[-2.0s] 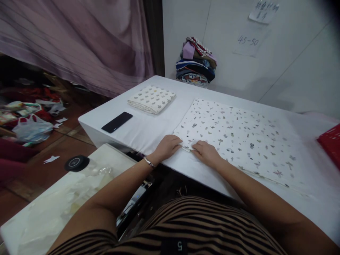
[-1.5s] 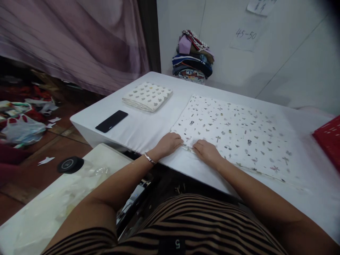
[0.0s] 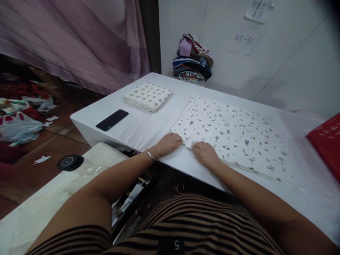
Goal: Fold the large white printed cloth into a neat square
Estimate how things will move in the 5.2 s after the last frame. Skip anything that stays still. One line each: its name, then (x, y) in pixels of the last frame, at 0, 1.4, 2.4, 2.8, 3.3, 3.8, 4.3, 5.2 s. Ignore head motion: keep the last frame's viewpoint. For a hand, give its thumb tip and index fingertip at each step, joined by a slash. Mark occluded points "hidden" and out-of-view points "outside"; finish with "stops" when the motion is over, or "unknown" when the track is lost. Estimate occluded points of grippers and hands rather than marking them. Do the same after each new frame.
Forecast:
left hand: (182, 144)/(182, 146) (182, 144)/(184, 144) (172, 141)/(175, 142) (168, 134)/(170, 132) (170, 131)/(167, 133) (170, 133)/(167, 133) (188, 147)/(190, 147) (207, 153)/(207, 155)
right hand: (195, 150)/(194, 151) (199, 152)/(192, 147) (188, 151)/(186, 149) (188, 151)/(186, 149) (189, 152)/(186, 149) (187, 149)/(186, 149) (199, 153)/(196, 147) (226, 158)/(221, 156)

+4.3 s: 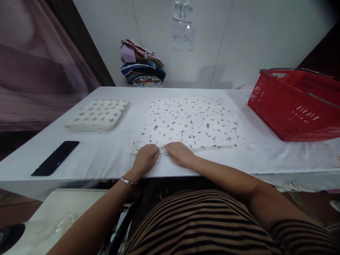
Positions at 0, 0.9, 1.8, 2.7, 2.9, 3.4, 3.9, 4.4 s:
left hand: (158, 152)/(160, 151) (177, 150)/(179, 151) (180, 150)/(178, 152) (182, 148)/(180, 149) (183, 147)/(180, 148) (181, 151)/(184, 148) (176, 150)/(180, 149) (169, 151)/(173, 149)
right hand: (170, 153)/(166, 148) (195, 147)/(192, 147) (199, 148)/(192, 147) (191, 150)/(189, 152) (191, 150)/(187, 151) (187, 153)/(185, 153) (183, 154)/(181, 155) (177, 155)/(175, 156)

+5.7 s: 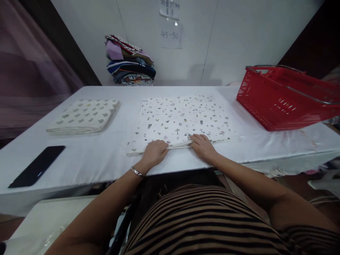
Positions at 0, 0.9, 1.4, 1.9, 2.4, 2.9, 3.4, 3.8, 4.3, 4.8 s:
left hand: (167, 150)/(167, 149) (171, 150)/(174, 146) (195, 145)/(196, 145) (195, 146)/(195, 146) (205, 144)/(207, 142) (210, 146)/(212, 142) (210, 143)/(210, 143) stops
right hand: (193, 146)/(191, 147) (204, 146)/(201, 147) (203, 145)/(201, 145) (216, 143)/(214, 144) (218, 144)/(215, 145) (218, 145)/(215, 145) (221, 143)/(219, 142) (231, 142)/(229, 143) (239, 143)/(232, 141) (243, 142)/(238, 142)

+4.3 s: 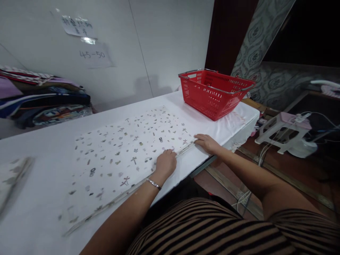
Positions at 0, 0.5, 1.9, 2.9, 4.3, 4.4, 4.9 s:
left hand: (173, 158)/(174, 158) (173, 159)/(175, 158) (176, 157)/(179, 155) (176, 158)/(179, 156) (165, 168)/(168, 166) (166, 168)/(168, 167) (156, 177)/(158, 174)
right hand: (199, 143)/(194, 143) (201, 141)/(198, 142) (198, 138)/(201, 139) (201, 138)/(202, 139) (178, 165)/(172, 153) (177, 171)/(169, 159) (168, 179)/(159, 167)

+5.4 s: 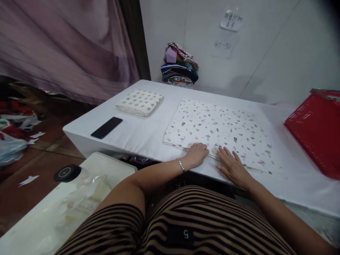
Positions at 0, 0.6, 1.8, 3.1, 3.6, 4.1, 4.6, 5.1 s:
left hand: (204, 154)/(205, 155) (185, 148)/(188, 149) (167, 141)/(172, 138) (167, 139)/(163, 137) (166, 139)/(164, 137) stops
right hand: (218, 167)/(216, 152) (205, 166)/(202, 150) (181, 148)/(180, 145) (167, 139)/(166, 141) (168, 137)/(169, 141) (166, 141)/(168, 140) stops

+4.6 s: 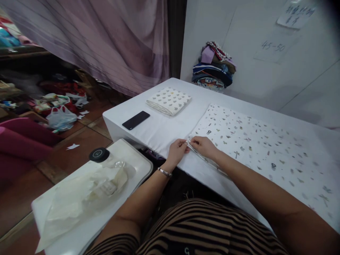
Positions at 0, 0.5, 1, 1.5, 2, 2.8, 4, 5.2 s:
left hand: (187, 143)/(187, 142) (187, 144)/(189, 143) (187, 143)/(186, 143) (186, 143)/(186, 143) (186, 145)/(184, 139) (183, 144)/(183, 140) (203, 158)/(203, 159) (203, 157)/(202, 156)
right hand: (190, 144)/(191, 147) (189, 144)/(191, 148) (190, 147)/(192, 147) (192, 144)/(192, 148) (190, 145)/(190, 147) (206, 160)/(202, 158) (218, 164)/(215, 165) (218, 166)/(215, 165)

